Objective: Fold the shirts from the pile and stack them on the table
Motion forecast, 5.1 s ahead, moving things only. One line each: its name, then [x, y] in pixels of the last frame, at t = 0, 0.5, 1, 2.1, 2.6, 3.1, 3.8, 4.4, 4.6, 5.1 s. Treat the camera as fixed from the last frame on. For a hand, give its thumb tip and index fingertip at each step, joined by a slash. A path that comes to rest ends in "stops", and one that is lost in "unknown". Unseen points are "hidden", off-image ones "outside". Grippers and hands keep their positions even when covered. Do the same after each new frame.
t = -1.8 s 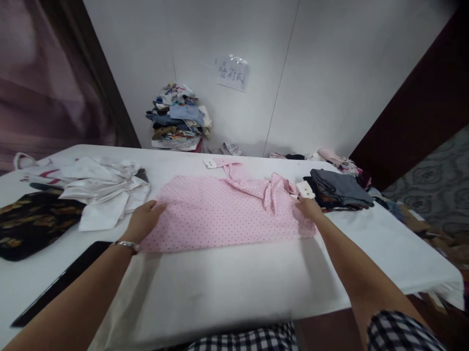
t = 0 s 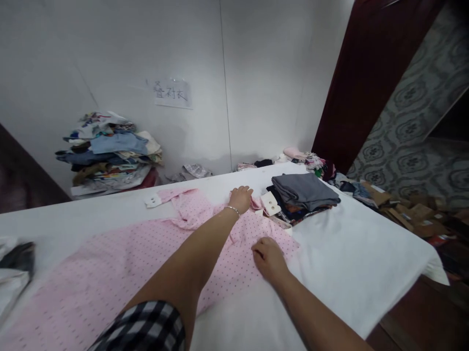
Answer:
pink polka-dot shirt: [180, 255] [197, 258] [173, 272] [162, 287] [152, 288] [153, 292] [161, 283] [155, 284] [156, 283] [163, 286]
left hand: [248, 199]/[252, 192] [221, 169]/[221, 170] [127, 304]/[129, 325] outside outside outside outside/[60, 329] outside/[72, 324] outside/[72, 326] outside/[80, 324]
right hand: [256, 252]/[250, 253] [258, 251]/[251, 252] [261, 249]/[255, 244] [262, 253]/[261, 247] [263, 261]/[255, 249] [301, 258]/[293, 248] [254, 270]/[255, 251] [205, 254]/[208, 235] [194, 225]/[198, 219] [198, 213]/[204, 211]

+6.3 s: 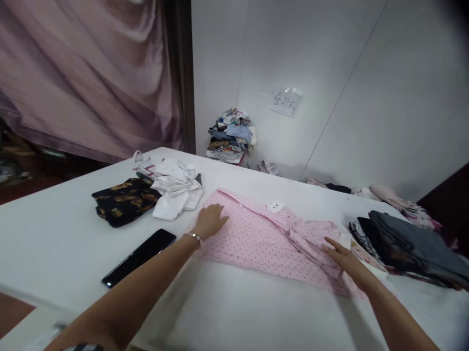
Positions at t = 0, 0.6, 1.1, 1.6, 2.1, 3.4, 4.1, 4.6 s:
pink polka-dot shirt: [267, 241] [271, 235] [273, 232] [272, 243] [277, 250] [269, 244] stops
left hand: [227, 215]/[224, 207] [232, 189]/[236, 191] [226, 196]/[228, 197] [218, 227]/[220, 229] [283, 254]/[284, 230] [322, 318]/[317, 318] [242, 206]/[233, 212] [236, 240]/[239, 230]
right hand: [324, 245]/[324, 238] [329, 185]/[331, 187] [390, 195]/[390, 186] [403, 290]/[395, 276] [352, 269]/[342, 266] [347, 229]/[346, 226] [346, 223]/[342, 226] [335, 233]/[340, 239]

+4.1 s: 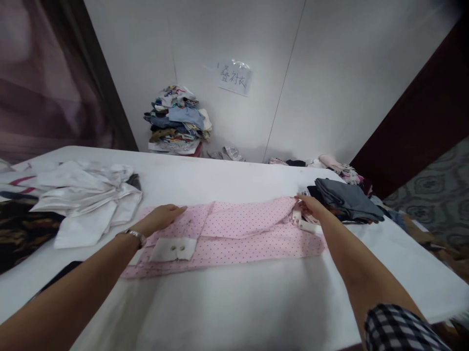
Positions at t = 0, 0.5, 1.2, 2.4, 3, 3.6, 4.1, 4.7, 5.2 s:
pink polka-dot shirt: [231, 232] [231, 235] [234, 235] [225, 237] [224, 238] [215, 241] [215, 240] [226, 240] [243, 240]
left hand: [189, 206]/[181, 214] [186, 246]/[191, 233] unknown
right hand: [296, 196]/[294, 199] [288, 208]/[292, 212] [291, 206]/[291, 209] [305, 214]/[304, 213] [264, 216]/[267, 207] [239, 226]/[242, 214] [239, 229]/[242, 217] [247, 229]/[244, 225] [252, 230]/[244, 227]

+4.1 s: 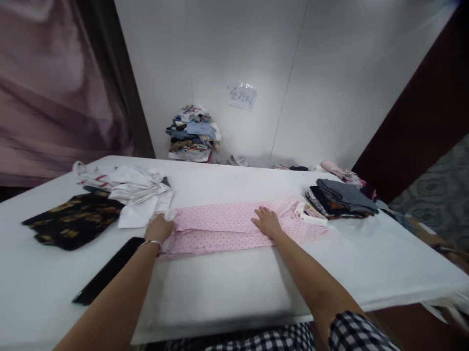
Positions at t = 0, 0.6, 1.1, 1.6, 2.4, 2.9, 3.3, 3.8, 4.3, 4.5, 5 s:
pink polka-dot shirt: [234, 227] [243, 227] [258, 226] [276, 222] [267, 223] [264, 225] [242, 233] [244, 231] [262, 228] [262, 224] [262, 223]
left hand: [174, 222]/[170, 219] [175, 218]/[171, 214] [207, 200]/[201, 195] [235, 218]/[228, 210] [235, 218]/[228, 213] [215, 221]/[212, 219] [182, 231]/[180, 231] [202, 218]/[202, 215] [234, 234]/[229, 224] [246, 234]/[239, 221] [254, 242]/[249, 228]
right hand: [254, 219]/[255, 210] [260, 218]/[258, 216] [264, 218]/[258, 217] [265, 217]/[258, 215] [266, 218]/[260, 215] [234, 220]/[235, 210] [205, 242]/[203, 232] [214, 223]/[212, 215] [265, 228]/[260, 223] [266, 231]/[260, 216] [269, 234]/[267, 218]

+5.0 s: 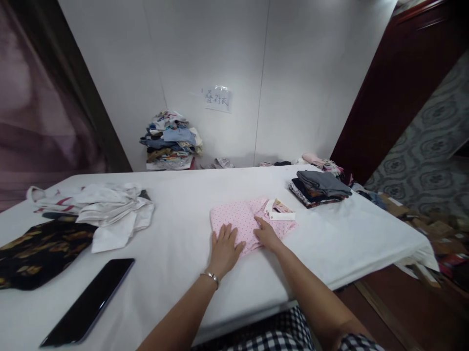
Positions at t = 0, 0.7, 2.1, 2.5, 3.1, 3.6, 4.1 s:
pink polka-dot shirt: [248, 221] [248, 228] [239, 241] stops
left hand: [242, 241]/[237, 229] [233, 217]/[232, 211] [221, 265]/[221, 268] [213, 240]/[211, 240] [216, 234]/[212, 224] [242, 243]/[238, 228] [234, 266]/[236, 244]
right hand: [256, 231]/[253, 215] [274, 242]/[276, 235] unknown

